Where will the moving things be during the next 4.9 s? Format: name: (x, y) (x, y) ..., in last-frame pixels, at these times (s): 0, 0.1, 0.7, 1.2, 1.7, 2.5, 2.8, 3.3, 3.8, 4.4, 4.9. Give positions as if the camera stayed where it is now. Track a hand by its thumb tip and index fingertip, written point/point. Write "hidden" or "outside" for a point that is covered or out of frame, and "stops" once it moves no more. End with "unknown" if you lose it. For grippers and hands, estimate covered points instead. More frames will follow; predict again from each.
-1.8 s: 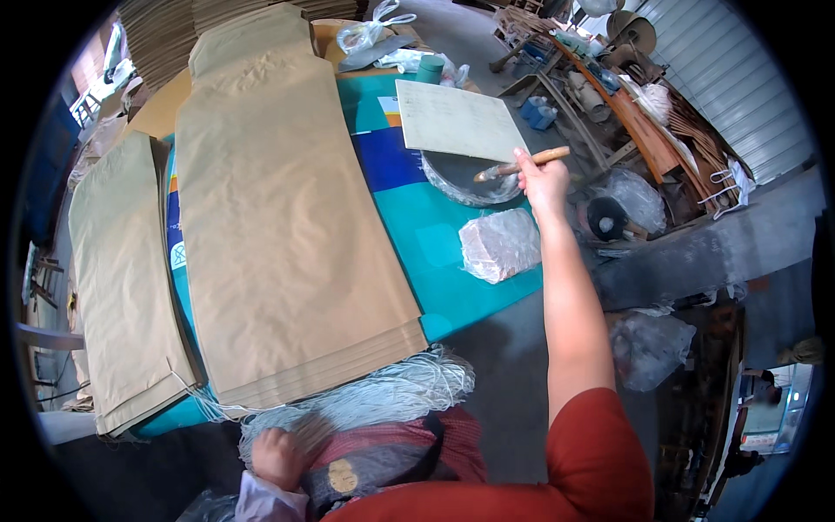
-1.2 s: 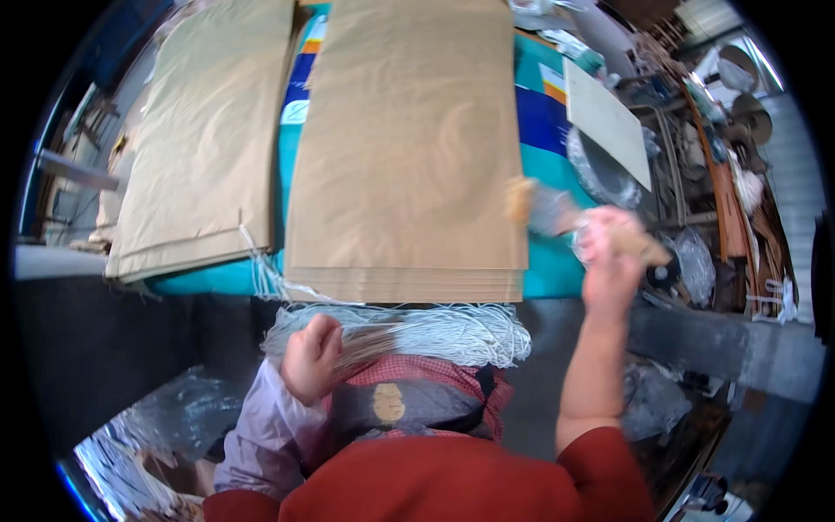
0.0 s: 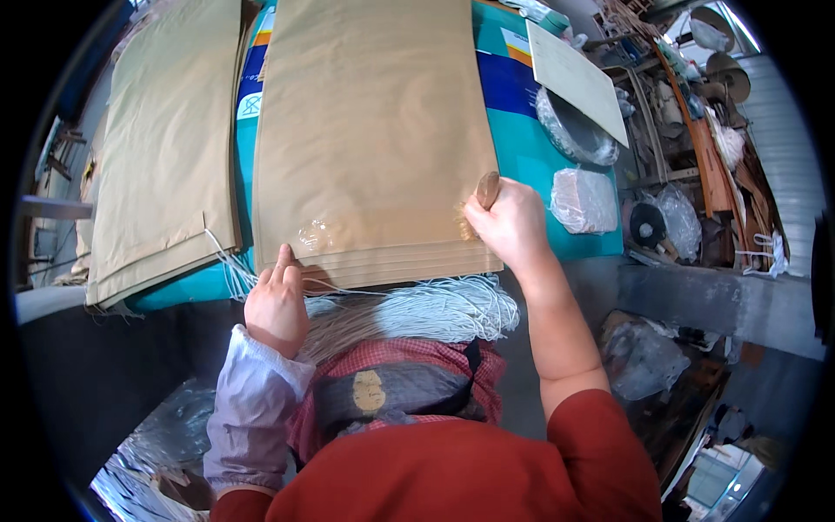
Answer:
wooden-handled glue brush: (480, 204) (519, 200) (600, 220) (600, 220) (600, 220) (600, 220) (600, 220) (600, 220) (600, 220) (600, 219) (522, 246)
brown paper bag: (372, 111) (372, 111) (372, 111) (372, 111) (375, 108) (371, 106) (377, 89) (364, 93) (145, 130) (164, 146) (164, 146)
white string: (359, 292) (363, 293) (373, 361) (394, 218) (404, 220) (495, 222) (500, 229) (508, 242) (235, 216) (218, 244) (218, 244)
left hand: (293, 287)/(292, 278) (294, 287)/(292, 279) (285, 360)/(279, 354) (288, 234)/(284, 226) (288, 250)/(307, 232) (353, 250)/(336, 200) (294, 235)/(259, 199) (273, 248)/(271, 251) (88, 264)/(89, 270) (328, 343)/(326, 337) (325, 332)/(323, 329)
right hand: (474, 198)/(488, 204) (535, 183)/(527, 188) (437, 357)/(430, 355) (486, 216)/(491, 214) (486, 213)/(497, 206) (388, 240)/(397, 196) (476, 213)/(505, 190) (507, 220)/(504, 197) (243, 203)/(238, 179) (605, 233)/(598, 211) (518, 229)/(513, 229)

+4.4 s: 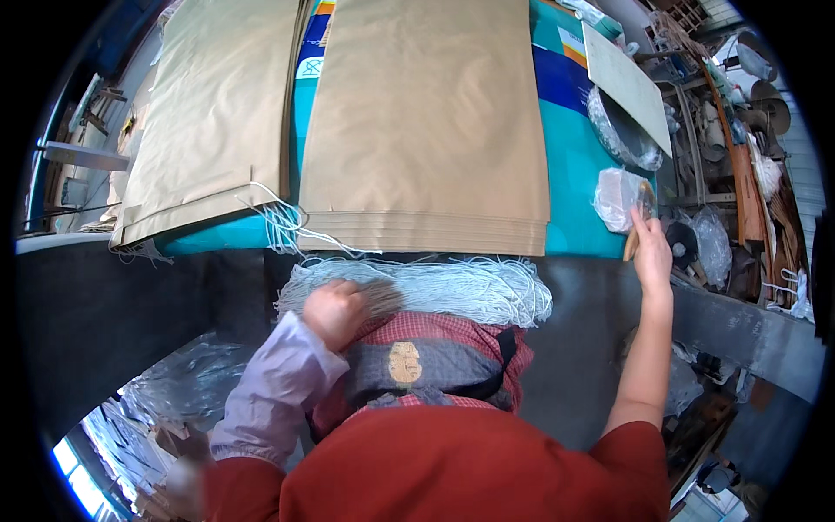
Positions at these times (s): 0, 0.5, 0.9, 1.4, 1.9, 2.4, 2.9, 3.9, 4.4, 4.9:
wooden-handled glue brush: (638, 222) (567, 227) (387, 172) (504, 177) (421, 184) (533, 179) (640, 213) stops
white string: hidden (378, 289) (383, 253) (402, 255) (404, 254) (405, 254) (427, 313) (456, 190) (460, 189) (497, 203)
left hand: (359, 308)/(358, 302) (358, 296)/(357, 293) (346, 256)/(345, 241) (346, 246)/(344, 234) (344, 240)/(340, 236) (343, 244)/(339, 236) (347, 332)/(341, 336) (327, 198)/(341, 177) (335, 208)/(354, 190) (339, 184)/(334, 175)
right hand: (642, 235)/(637, 213) (564, 210)/(559, 210) (377, 166)/(384, 178) (498, 165)/(510, 180) (416, 183)/(425, 183) (539, 171)/(537, 173) (524, 274)/(520, 248) (522, 208)/(544, 211) (528, 209)/(546, 190) (508, 188)/(516, 172)

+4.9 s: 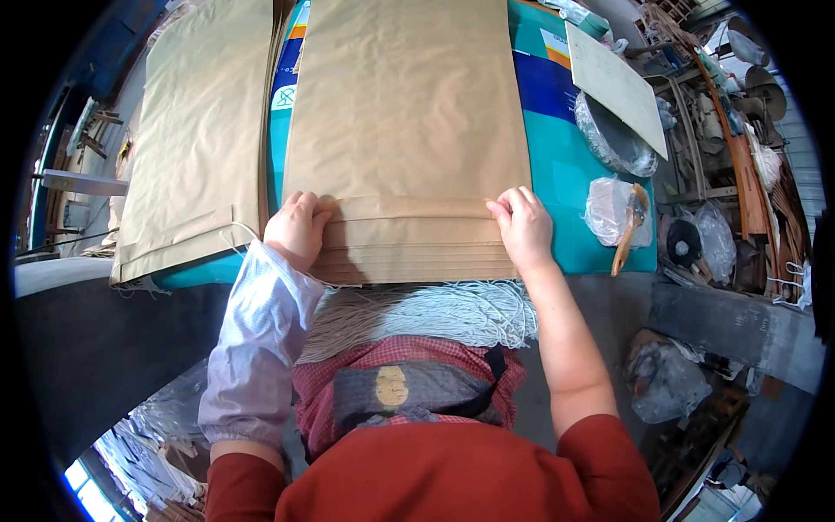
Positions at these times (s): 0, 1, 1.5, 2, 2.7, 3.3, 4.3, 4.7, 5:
wooden-handled glue brush: (629, 230) (629, 230) (629, 230) (629, 230) (646, 151) (669, 147) (338, 232) (501, 215) (539, 205)
brown paper bag: (404, 98) (403, 84) (187, 113) (204, 113) stops
white string: (476, 230) (556, 262) (288, 210) (242, 236) stops
left hand: (322, 214)/(318, 204) (309, 231)/(309, 236) (121, 233)/(124, 242) (221, 249)/(211, 227) (327, 336)/(316, 331) (340, 339)/(334, 327) (332, 303)/(322, 295) (327, 294)/(327, 274) (323, 285)/(321, 277)
right hand: (495, 207)/(503, 191) (555, 228)/(549, 204) (298, 188)/(294, 168) (578, 234)/(572, 223) (636, 141)/(638, 149) (668, 140)/(671, 148) (357, 230)/(354, 221) (498, 212)/(505, 217) (544, 196)/(543, 196)

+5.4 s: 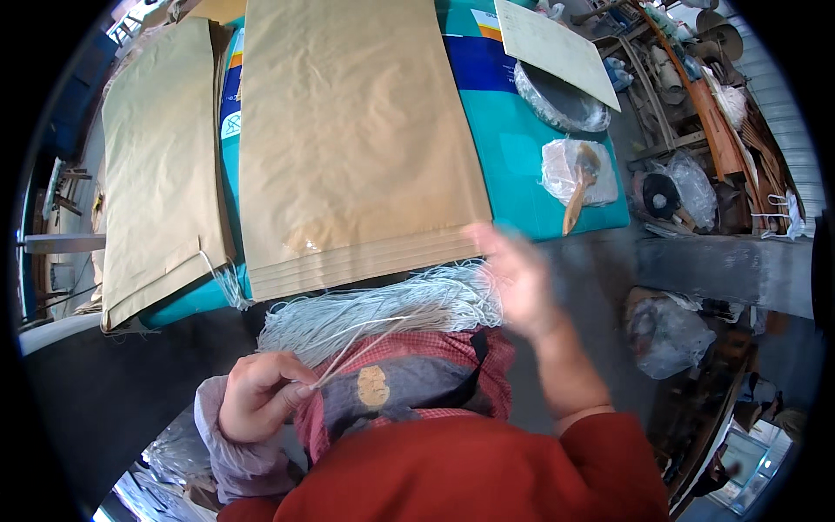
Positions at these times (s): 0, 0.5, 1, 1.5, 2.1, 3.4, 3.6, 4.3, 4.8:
brown paper bag: (352, 117) (352, 117) (352, 117) (352, 117) (352, 117) (345, 103) (347, 106) (349, 95) (349, 92)
white string: (352, 355) (384, 210) (392, 353) (466, 322) (375, 210) (500, 244) hidden hidden hidden
white string: (342, 352) (333, 262) (333, 262) (341, 254) hidden hidden hidden hidden hidden
left hand: (311, 381)/(308, 380) (259, 245)/(260, 240) (271, 388)/(271, 383) (356, 284)/(347, 286) (266, 238)/(265, 232) (291, 256)/(287, 230) (281, 229)/(277, 223) (265, 239)/(242, 209) (265, 240)/(248, 210)
right hand: (485, 278)/(476, 244) (493, 200)/(491, 196) (525, 306)/(530, 302) (473, 310)/(474, 307) (484, 196)/(486, 194) (454, 200)/(460, 200) (451, 192)/(463, 192) (467, 199)/(494, 176) (470, 196)/(487, 181)

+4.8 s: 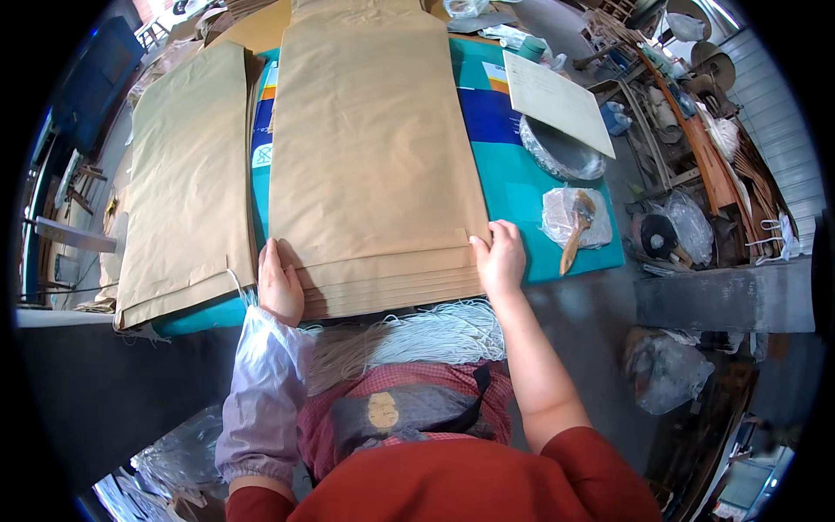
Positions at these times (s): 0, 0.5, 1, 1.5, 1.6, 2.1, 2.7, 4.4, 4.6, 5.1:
wooden-handled glue brush: (577, 235) (577, 235) (577, 235) (577, 235) (577, 235) (577, 234) (591, 151) (469, 235) (479, 225) (578, 231)
brown paper bag: (369, 137) (360, 145) (297, 155) (189, 183) stops
white string: hidden hidden (419, 265) (256, 284) (259, 297) (236, 287) stops
white string: hidden hidden hidden hidden hidden hidden hidden (343, 323) (347, 323) (392, 377)
left hand: (285, 267)/(271, 237) (284, 269)/(271, 239) (212, 300)/(197, 274) (132, 281)/(118, 261) (204, 276)/(192, 252) (327, 307)/(318, 272) (335, 372)/(332, 368) (303, 325)/(305, 311) (299, 322)/(301, 313) (348, 422)/(348, 418)
right hand: (475, 239)/(491, 226) (481, 234)/(491, 216) (430, 238)/(428, 219) (264, 315)/(268, 263) (320, 360)/(298, 312) (584, 250)/(572, 231) (587, 147)/(590, 153) (462, 234)/(468, 238) (473, 222)/(476, 231) (432, 353)/(418, 335)

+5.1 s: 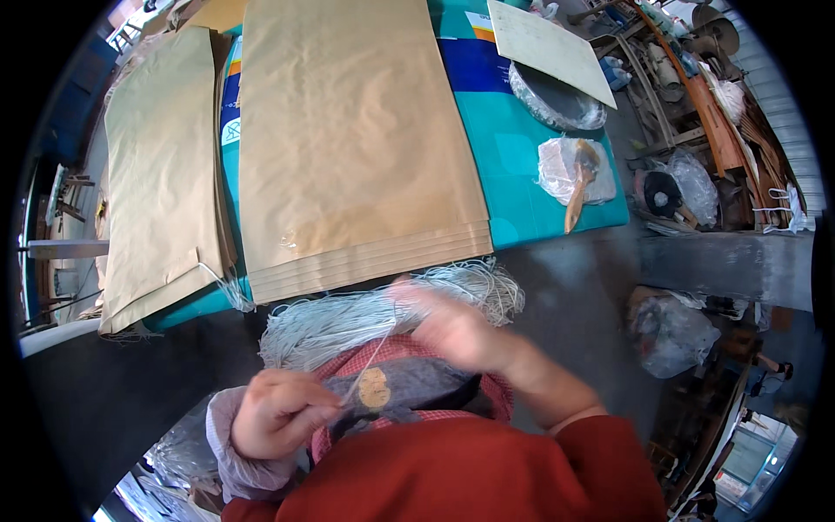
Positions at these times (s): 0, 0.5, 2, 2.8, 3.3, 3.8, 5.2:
wooden-handled glue brush: (579, 188) (579, 188) (579, 188) (579, 188) (579, 188) (579, 188) (286, 237)
brown paper bag: (350, 124) (350, 124) (339, 117) (338, 105) (167, 158) (158, 173) (142, 215)
white string: (370, 359) (371, 213) (485, 225) (511, 209) (312, 244) (258, 300) (223, 272)
left hand: (329, 410)/(329, 406) (255, 243)/(257, 237) (302, 235)/(291, 213) (267, 249)/(237, 229) (136, 307)/(142, 310) (113, 281)/(101, 267) (297, 307)/(293, 298)
right hand: (419, 326)/(402, 308) (486, 200)/(483, 196) (406, 201)/(413, 170) (513, 191)/(508, 166) (312, 208)/(311, 183) (325, 357)/(301, 313) (290, 225)/(301, 234)

